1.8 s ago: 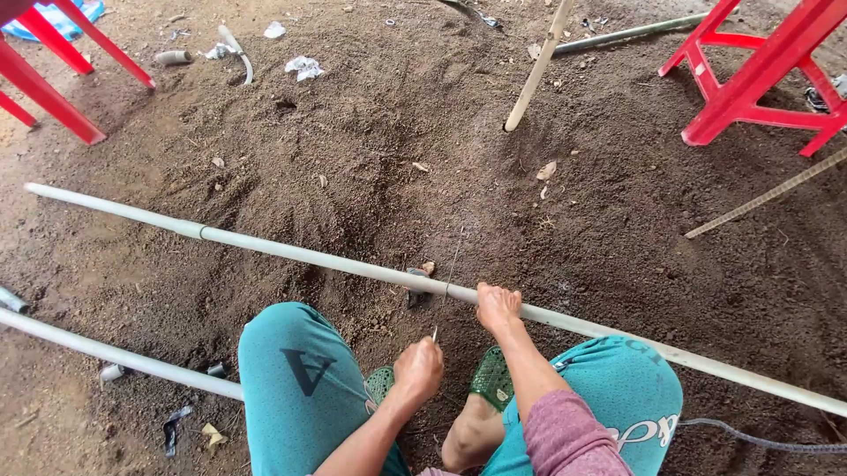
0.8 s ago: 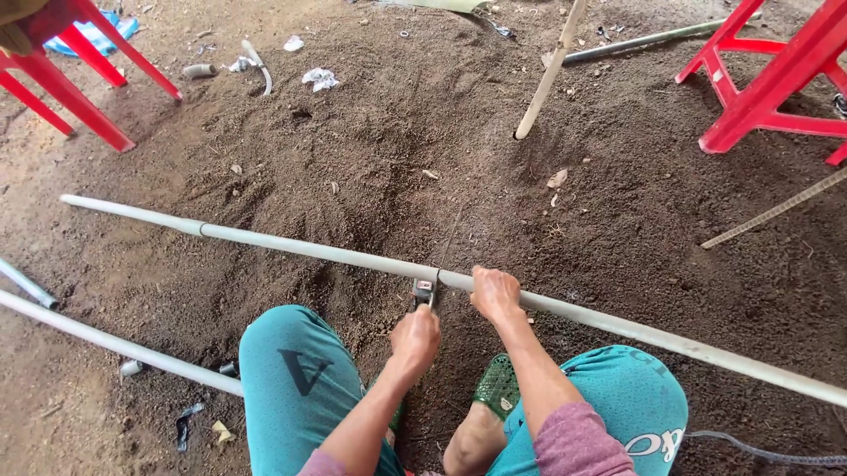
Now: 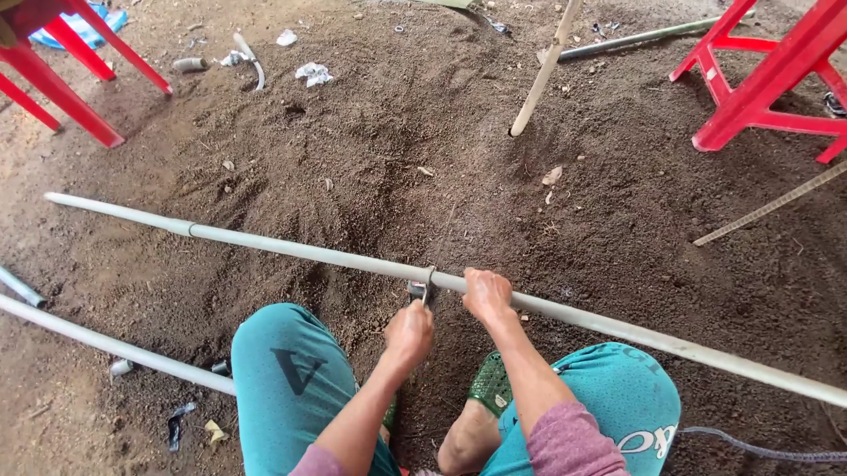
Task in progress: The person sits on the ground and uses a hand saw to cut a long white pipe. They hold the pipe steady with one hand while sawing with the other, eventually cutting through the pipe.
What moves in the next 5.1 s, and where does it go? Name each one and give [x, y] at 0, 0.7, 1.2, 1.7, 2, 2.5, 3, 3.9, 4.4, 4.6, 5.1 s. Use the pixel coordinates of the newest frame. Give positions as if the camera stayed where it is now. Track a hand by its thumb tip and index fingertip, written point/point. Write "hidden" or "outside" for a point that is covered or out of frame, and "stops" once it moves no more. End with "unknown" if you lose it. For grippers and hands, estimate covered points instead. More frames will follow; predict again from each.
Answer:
hand saw blade: [435, 259] [434, 281] [434, 284] [436, 288] [435, 261] [435, 258] [431, 276] [433, 263] [433, 264] [433, 282] [434, 276]
left hand: [423, 308]/[424, 323] [425, 336]/[429, 350] [424, 347]/[428, 360] [425, 352]/[423, 364] [429, 322]/[426, 331] [426, 314]/[424, 331] [424, 331]/[425, 345] [427, 316]/[425, 331] [427, 320]/[427, 332] [424, 345]/[423, 356] [422, 335]/[423, 346]

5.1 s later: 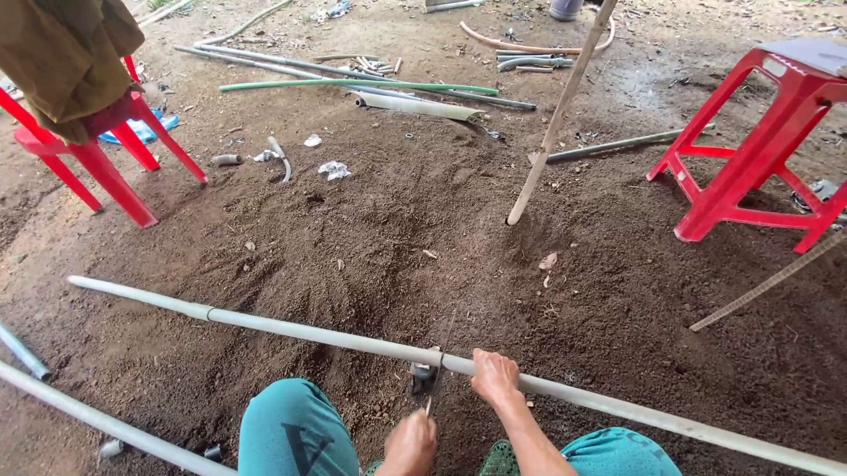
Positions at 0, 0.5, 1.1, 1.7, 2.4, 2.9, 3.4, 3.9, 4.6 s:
left hand: [428, 424]/[429, 437] [428, 407]/[428, 422] [436, 438]/[439, 446] [430, 414]/[428, 429] [423, 430]/[425, 441] [434, 425]/[435, 438] [435, 414]/[434, 429] [439, 415]/[438, 431] [436, 408]/[435, 424]

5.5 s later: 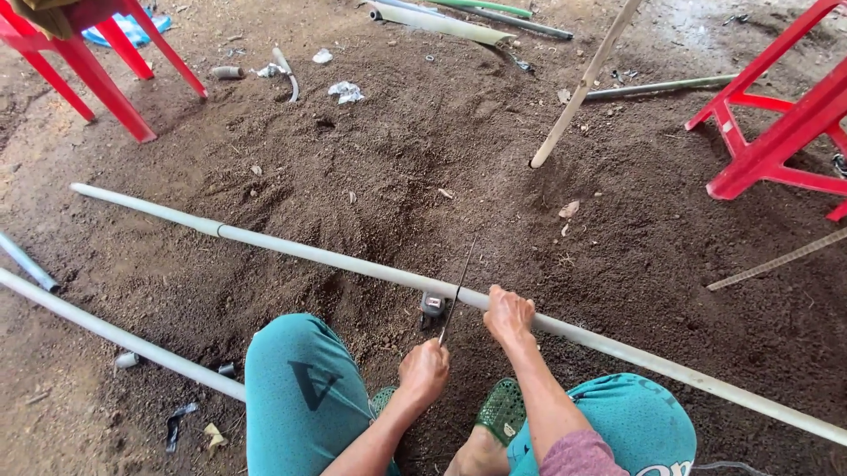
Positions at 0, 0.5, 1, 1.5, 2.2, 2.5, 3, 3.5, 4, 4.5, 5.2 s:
hand saw blade: [458, 294] [456, 292] [450, 284] [451, 272] [459, 281] [460, 289] [453, 285] [455, 290] [461, 309] [466, 298] [473, 269]
left hand: [442, 348]/[438, 364] [439, 346]/[435, 357] [433, 338]/[435, 350] [440, 325]/[437, 340] [444, 336]/[440, 351] [440, 343]/[443, 358] [442, 334]/[441, 350] [444, 341]/[442, 356] [452, 368]/[449, 382] [446, 356]/[444, 368] [457, 332]/[457, 345]
right hand: [503, 304]/[497, 305] [502, 302]/[496, 301] [496, 308]/[491, 305] [491, 311]/[485, 306] [492, 316]/[489, 306] [498, 311]/[495, 301] [491, 319]/[488, 306] [493, 317]/[489, 312] [504, 311]/[500, 307] [499, 315]/[500, 307] [510, 314]/[507, 299]

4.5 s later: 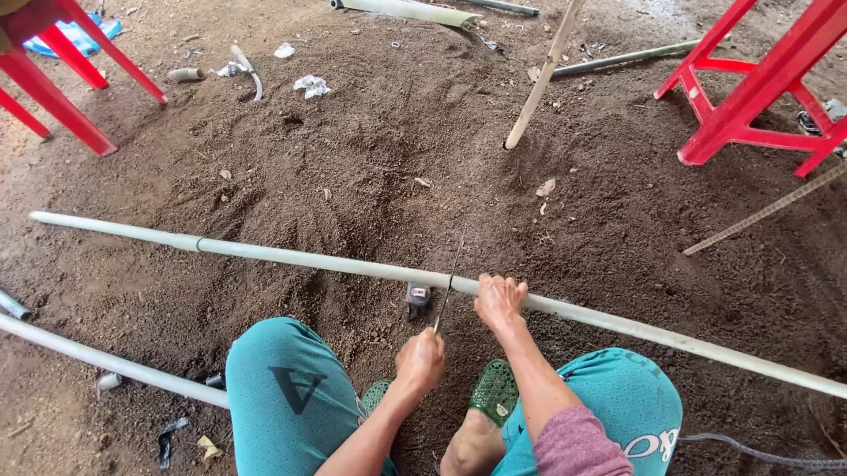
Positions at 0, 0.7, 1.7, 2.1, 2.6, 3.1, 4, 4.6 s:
long white pipe: [439, 280] [434, 269] [430, 237] [427, 237] [427, 237] [432, 233] [424, 238] [431, 237]
hand saw blade: [450, 283] [454, 253] [438, 233] [442, 220] [436, 226] [439, 236] [436, 223] [441, 237]
left hand: [435, 341]/[435, 353] [444, 317]/[445, 330] [418, 293]/[427, 312] [433, 273]/[430, 291] [423, 275]/[431, 294] [430, 295]/[437, 314] [424, 281]/[434, 296] [424, 295]/[429, 308]
right hand: [485, 296]/[485, 288] [495, 294]/[491, 280] [481, 255]/[483, 249] [479, 261]/[480, 254] [478, 262]/[478, 254] [484, 255]/[483, 249] [476, 263]/[477, 255] [480, 262]/[482, 252]

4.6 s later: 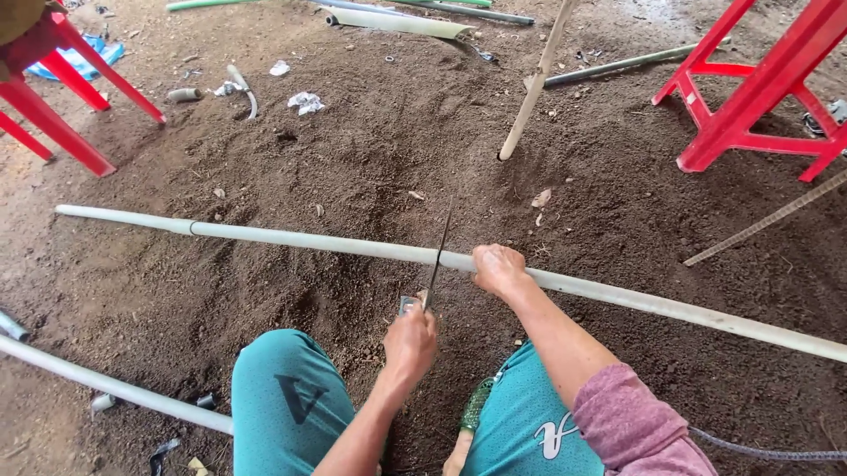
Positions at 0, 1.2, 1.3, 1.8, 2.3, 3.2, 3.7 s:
hand saw blade: [439, 254] [437, 261] [435, 251] [441, 259] [415, 264] [372, 214] [444, 236]
left hand: [423, 313]/[428, 325] [421, 328]/[426, 343] [418, 314]/[419, 331] [421, 326]/[428, 342] [409, 328]/[417, 353] [372, 278]/[390, 296] [422, 299]/[433, 284]
right hand: [480, 277]/[482, 267] [484, 270]/[483, 262] [477, 272]/[481, 259] [480, 271]/[485, 261] [484, 286]/[485, 275] [515, 305]/[519, 294] [433, 314]/[422, 321]

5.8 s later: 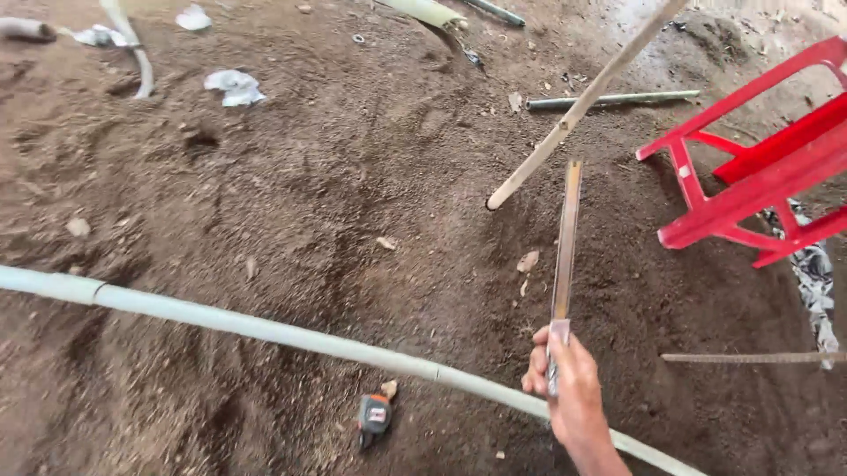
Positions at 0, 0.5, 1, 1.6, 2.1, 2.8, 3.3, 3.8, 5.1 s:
long white pipe: [423, 369] [423, 369] [423, 369] [423, 369] [441, 263] [464, 269] [469, 278] [479, 279] [471, 287]
hand saw blade: [565, 264] [612, 287] [672, 187] [534, 165] [495, 246] [497, 231] [478, 261] [480, 272] [477, 280]
right hand: [554, 333]/[535, 337] [585, 371]/[562, 362] [620, 286]/[597, 283] [544, 253]/[528, 255] [507, 301]/[497, 304] [503, 289]/[502, 286] [492, 317]/[500, 310] [493, 325]/[498, 322] [493, 335]/[497, 337]

